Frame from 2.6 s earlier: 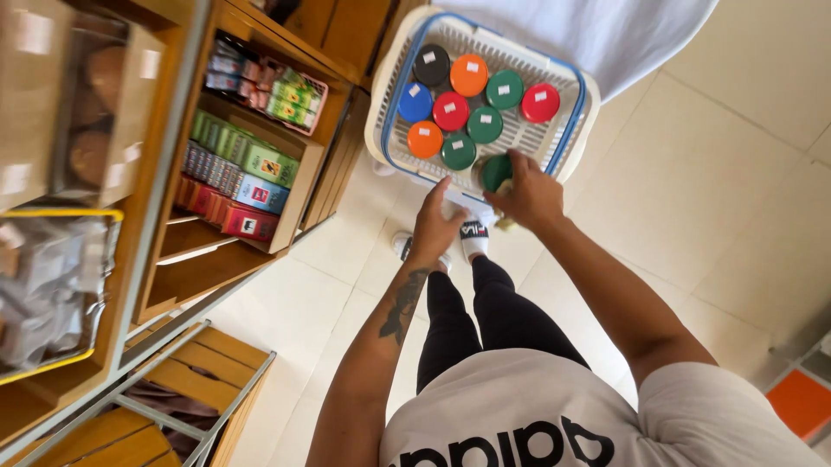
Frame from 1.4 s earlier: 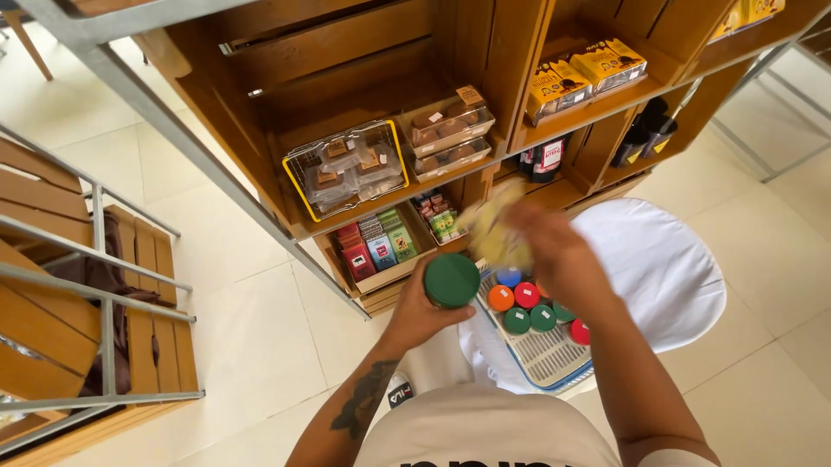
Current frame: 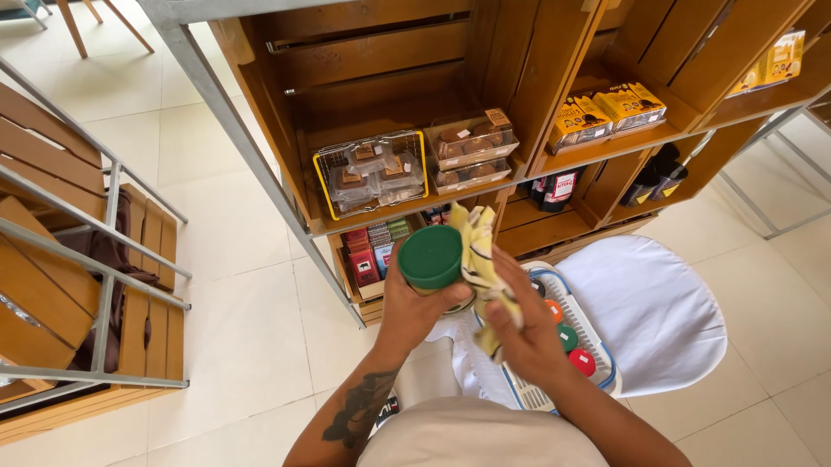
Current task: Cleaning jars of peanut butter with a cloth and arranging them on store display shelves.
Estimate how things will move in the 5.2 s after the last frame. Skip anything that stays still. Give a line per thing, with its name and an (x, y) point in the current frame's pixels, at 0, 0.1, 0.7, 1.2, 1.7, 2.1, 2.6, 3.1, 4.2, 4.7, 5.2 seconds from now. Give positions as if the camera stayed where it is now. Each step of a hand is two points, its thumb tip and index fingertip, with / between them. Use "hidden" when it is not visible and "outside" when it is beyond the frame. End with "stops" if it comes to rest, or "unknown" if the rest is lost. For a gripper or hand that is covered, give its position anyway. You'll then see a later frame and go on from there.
yellow striped cloth: (483, 272) (480, 268) (483, 313) (472, 314) (431, 311) (414, 317) (421, 327) (429, 331) (452, 291) (495, 270) (543, 182)
green-lidded peanut butter jar: (434, 263) (435, 265) (421, 264) (432, 237) (404, 240) (398, 249) (382, 265) (378, 274) (391, 247) (474, 217) (512, 132)
left hand: (477, 294)/(433, 238) (473, 298)/(435, 237) (448, 308)/(418, 229) (433, 246)/(410, 199) (397, 252)/(386, 189) (425, 287)/(365, 194) (406, 309)/(348, 205) (403, 316)/(348, 212) (420, 279)/(376, 201) (460, 239)/(442, 171) (507, 173)/(491, 84)
right hand: (486, 302)/(481, 259) (486, 323)/(495, 257) (498, 266)/(502, 261) (435, 317)/(475, 236) (446, 301)/(430, 272) (437, 298)/(421, 274) (421, 320)/(408, 290) (412, 318)/(411, 292) (458, 262)/(454, 244) (450, 276)/(483, 220) (519, 186)/(525, 136)

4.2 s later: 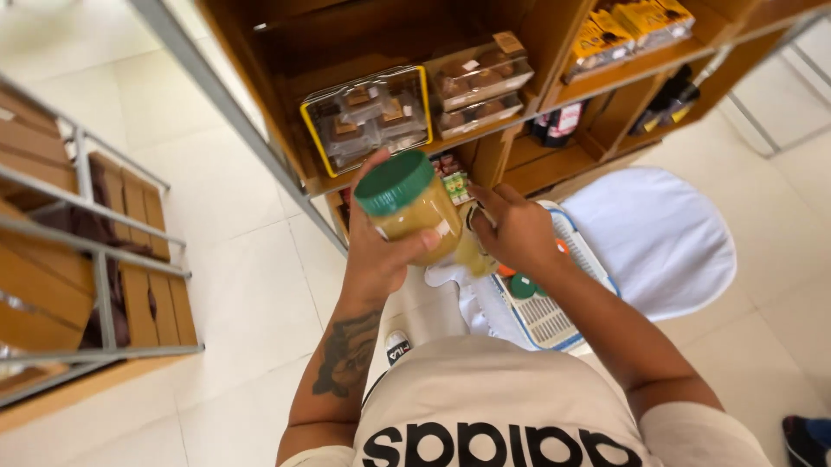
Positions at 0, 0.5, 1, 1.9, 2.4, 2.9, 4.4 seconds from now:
yellow striped cloth: (473, 246) (528, 224) (589, 116) outside outside outside outside
green-lidded peanut butter jar: (408, 205) (506, 165) (554, 53) outside outside outside hidden
left hand: (445, 241)/(384, 151) (494, 194)/(470, 109) (551, 107)/outside outside outside outside (275, 14)/outside
right hand: (478, 214)/(471, 193) (477, 234)/(512, 166) (558, 123)/(567, 57) outside outside outside outside

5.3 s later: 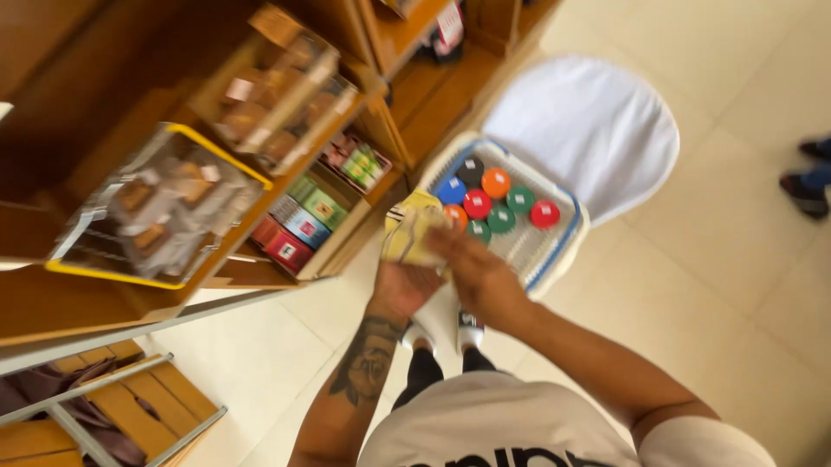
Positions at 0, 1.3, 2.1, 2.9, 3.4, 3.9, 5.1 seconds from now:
yellow striped cloth: (415, 231) (505, 231) hidden (433, 202) (448, 201) (453, 261) (47, 239)
green-lidded peanut butter jar: (478, 232) (478, 232) (500, 215) (436, 228) (403, 190) (373, 196) outside
left hand: (361, 222)/(403, 215) (490, 233)/(495, 233) (497, 241)/(480, 184) (466, 239)/(441, 199) (420, 232)/(412, 190) (416, 230)/(343, 191) outside
right hand: (449, 259)/(429, 239) (498, 214)/(525, 178) (507, 225)/(516, 185) (474, 226)/(463, 208) (446, 226)/(448, 180) (451, 216)/(436, 224) outside

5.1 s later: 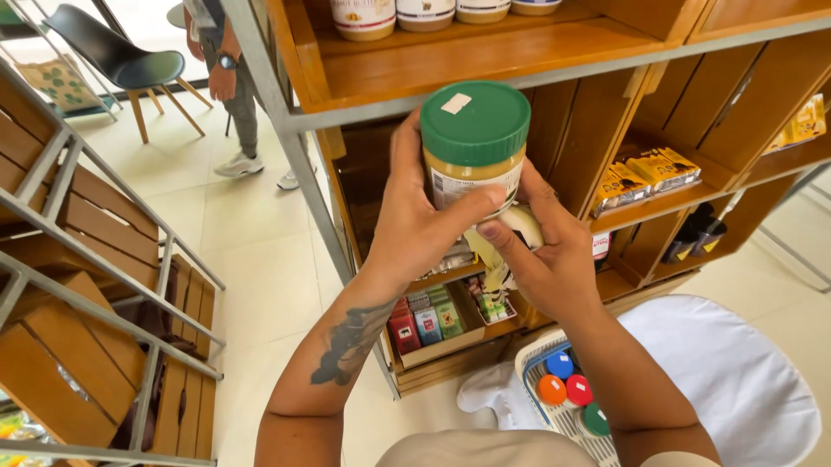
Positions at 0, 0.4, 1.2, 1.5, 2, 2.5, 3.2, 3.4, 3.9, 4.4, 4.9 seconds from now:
yellow striped cloth: (506, 243) (498, 151) (594, 61) (632, 60) (637, 62) (634, 58) (660, 88) (684, 140) (672, 349) (672, 417) (652, 439)
green-lidded peanut butter jar: (474, 149) (453, 53) outside outside outside outside (584, 81) stops
left hand: (499, 185)/(438, 116) (497, 71)/(440, 12) (573, 9)/outside (532, 6)/outside (570, 3)/outside (570, 5)/outside (629, 40)/outside (677, 138)/(686, 77) (697, 324)/(702, 300) (672, 409)/(668, 393) (623, 435)/(631, 401)
right hand: (467, 242)/(494, 176) (480, 137)/(501, 78) (585, 41)/outside (625, 41)/outside (634, 33)/outside (633, 26)/outside (645, 90)/(648, 28) (662, 154)/(678, 90) (676, 326)/(663, 318) (677, 416)/(686, 408) (655, 441)/(662, 434)

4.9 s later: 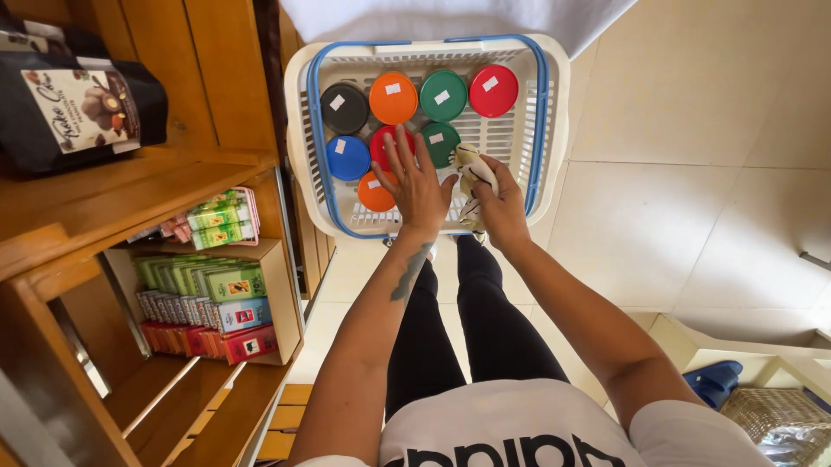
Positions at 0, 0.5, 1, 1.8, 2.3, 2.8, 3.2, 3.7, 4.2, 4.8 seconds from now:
yellow striped cloth: (473, 182) (482, 185) (517, 263) outside outside outside outside outside hidden hidden
green-lidded peanut butter jar: (440, 143) (440, 143) (412, 225) outside outside outside outside outside hidden hidden
left hand: (452, 176)/(420, 136) (450, 162)/(413, 133) (459, 287)/(363, 226) outside outside outside outside outside unknown
right hand: (477, 183)/(477, 154) (495, 175)/(497, 154) (561, 250)/(578, 209) outside outside outside outside outside unknown

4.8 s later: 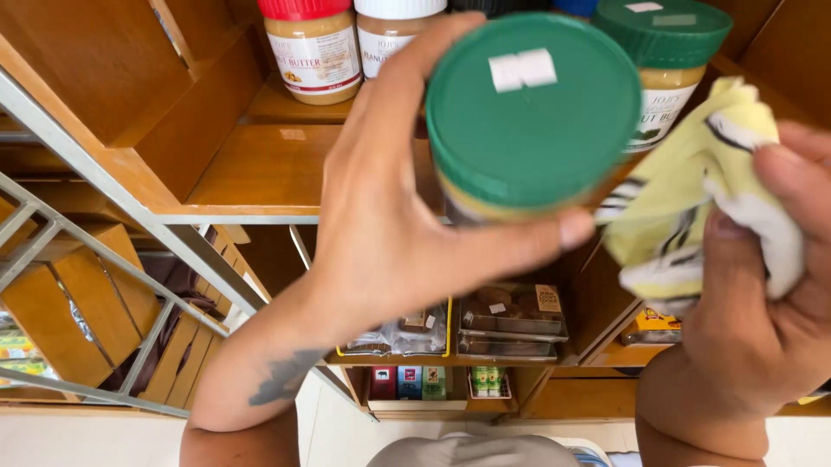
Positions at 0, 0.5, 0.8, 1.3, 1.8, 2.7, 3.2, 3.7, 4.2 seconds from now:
yellow striped cloth: (701, 195) (696, 184) (687, 176) (686, 175) (730, 150) (318, 183) (364, 183) (557, 222) (628, 235)
green-lidded peanut butter jar: (662, 67) (662, 67) (662, 67) (647, 84) (634, 91) stops
green-lidded peanut butter jar: (530, 127) (517, 93) (521, 91) (526, 85) (513, 78) (513, 78) (513, 78) (511, 82) (527, 95)
left hand: (572, 213)/(465, 19) (560, 150)/outside (506, 142)/(469, 13) (510, 133)/(475, 10) (484, 158)/(429, 39) (240, 264)/(216, 178) (311, 260)/(297, 183) (452, 168)/(414, 63) (491, 152)/(457, 59)
right hand: (727, 210)/(775, 161) (681, 184)/(697, 114) (678, 173)/(689, 108) (677, 179)/(684, 106) (712, 197)/(757, 132) (260, 230)/(231, 177) (343, 234)/(320, 177) (586, 235)/(590, 189) (675, 190)/(693, 137)

